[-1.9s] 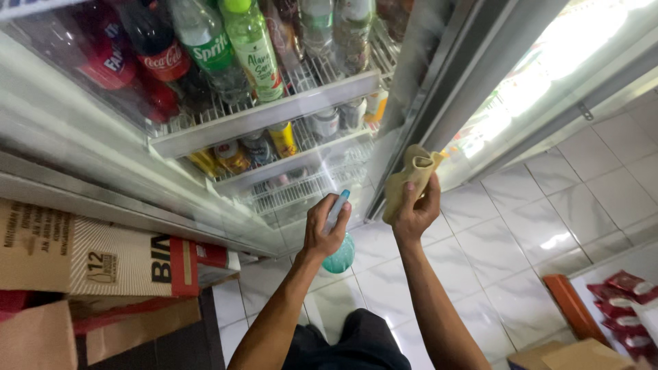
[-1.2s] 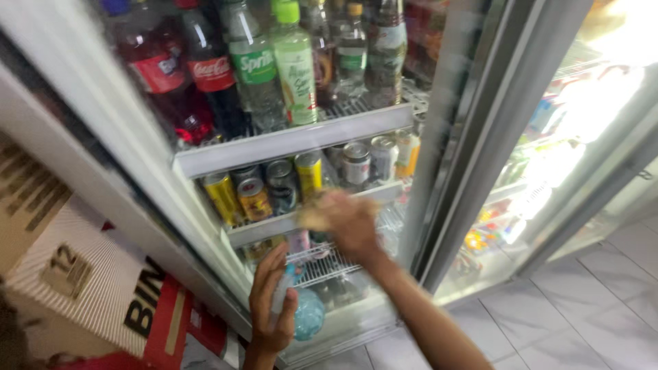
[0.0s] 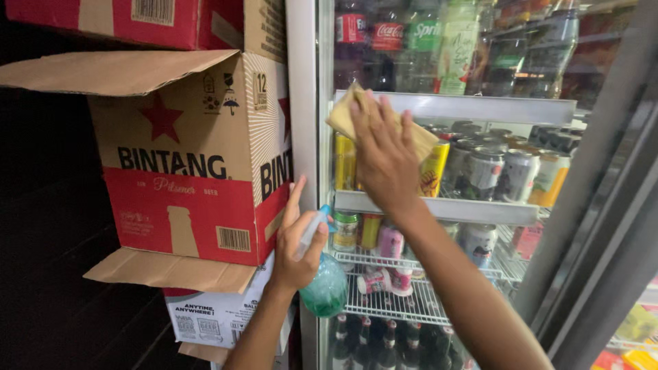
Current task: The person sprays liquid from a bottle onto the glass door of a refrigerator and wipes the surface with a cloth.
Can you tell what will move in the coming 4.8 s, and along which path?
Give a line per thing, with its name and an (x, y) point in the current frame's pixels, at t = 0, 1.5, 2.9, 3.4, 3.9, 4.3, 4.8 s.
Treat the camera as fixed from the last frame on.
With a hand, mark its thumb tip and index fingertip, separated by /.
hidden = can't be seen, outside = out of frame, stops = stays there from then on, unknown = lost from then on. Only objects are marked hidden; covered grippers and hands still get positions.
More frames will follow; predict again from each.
teal spray bottle: (322, 273) (446, 330) outside outside outside outside outside
folded yellow cloth: (378, 125) (606, 207) (562, 289) (612, 315) (555, 311) (365, 280) (398, 287)
left hand: (323, 226)/(326, 225) (468, 283)/(459, 280) (471, 361)/(463, 349) (540, 338)/(526, 342) (435, 341)/(430, 345) (333, 363)/(334, 347) (323, 358)/(324, 352)
right hand: (363, 144)/(357, 104) (591, 225)/(622, 199) (557, 305)/(568, 282) (601, 333)/(624, 314) (517, 317)/(565, 309) (354, 306)/(369, 279) (403, 304)/(397, 279)

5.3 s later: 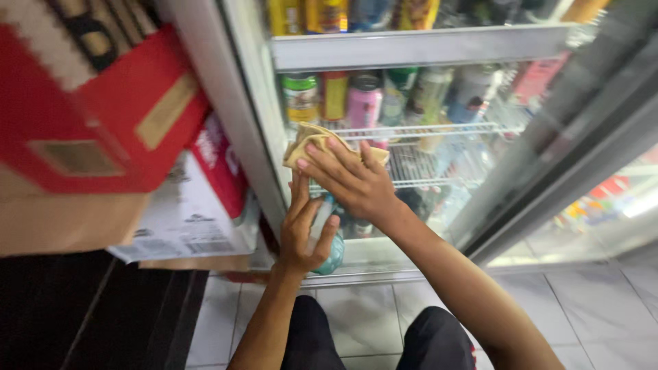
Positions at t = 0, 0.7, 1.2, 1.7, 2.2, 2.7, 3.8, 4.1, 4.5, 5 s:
teal spray bottle: (326, 243) (360, 263) (304, 273) (382, 269) (342, 273) (290, 285) (368, 289) (394, 286) (391, 283) (310, 290)
folded yellow cloth: (329, 150) (524, 165) (299, 198) (436, 195) (459, 191) (298, 225) (398, 223) (484, 212) (489, 220) (342, 210)
left hand: (335, 216)/(328, 201) (376, 233)/(372, 223) (292, 258)/(294, 239) (389, 251)/(389, 241) (334, 258)/(339, 243) (272, 272)/(279, 252) (371, 270)/(369, 259) (397, 264)/(392, 254) (401, 259)/(395, 246) (297, 272)/(298, 260)
right hand: (326, 178)/(304, 156) (485, 176)/(529, 167) (304, 216)/(284, 198) (433, 204)/(437, 189) (424, 199)/(468, 191) (306, 240)/(282, 228) (403, 235)/(399, 219) (473, 221)/(493, 206) (458, 228)/(497, 220) (312, 237)/(340, 208)

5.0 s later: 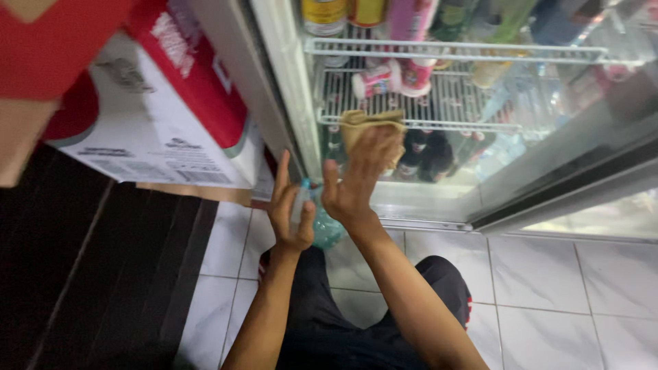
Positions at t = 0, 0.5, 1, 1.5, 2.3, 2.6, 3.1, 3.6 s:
teal spray bottle: (320, 221) (340, 237) (397, 244) (356, 241) (387, 261) (374, 255) (319, 259) (361, 270)
folded yellow cloth: (370, 136) (358, 182) (517, 189) (423, 177) (467, 201) (494, 208) (322, 192) (442, 200)
left hand: (307, 200)/(310, 186) (340, 216)/(337, 200) (407, 223)/(404, 212) (354, 219)/(351, 208) (393, 239)/(391, 230) (381, 232)/(379, 212) (305, 233)/(302, 212) (357, 245)/(354, 221)
right hand: (329, 162)/(369, 133) (364, 195)/(346, 180) (493, 197)/(533, 189) (382, 185)/(434, 183) (442, 204)/(475, 195) (475, 204)/(511, 209) (313, 214)/(309, 193) (450, 217)/(455, 200)

